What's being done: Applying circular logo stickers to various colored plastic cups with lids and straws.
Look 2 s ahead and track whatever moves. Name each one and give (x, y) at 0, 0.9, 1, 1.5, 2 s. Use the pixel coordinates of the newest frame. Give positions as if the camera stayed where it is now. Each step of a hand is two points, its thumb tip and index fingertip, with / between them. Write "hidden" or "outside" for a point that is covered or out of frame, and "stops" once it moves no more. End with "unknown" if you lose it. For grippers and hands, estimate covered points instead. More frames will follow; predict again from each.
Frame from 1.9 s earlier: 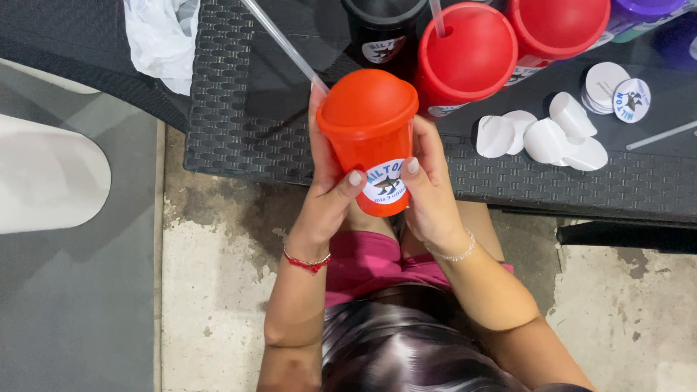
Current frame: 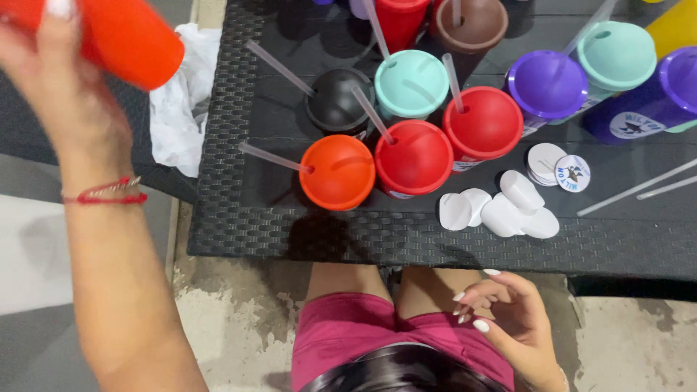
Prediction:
plain orange lidded cup with straw: (111, 36) (424, 321) (423, 323) (438, 269) (443, 249)
left hand: (62, 5)/outside (424, 329)/(418, 293) (426, 334)/(416, 307) (447, 291)/(441, 239) (459, 273)/(453, 252)
right hand: (479, 321)/(493, 276) (430, 337)/(448, 296) (434, 337)/(449, 299) (445, 284)/(455, 240) (435, 282)/(465, 253)

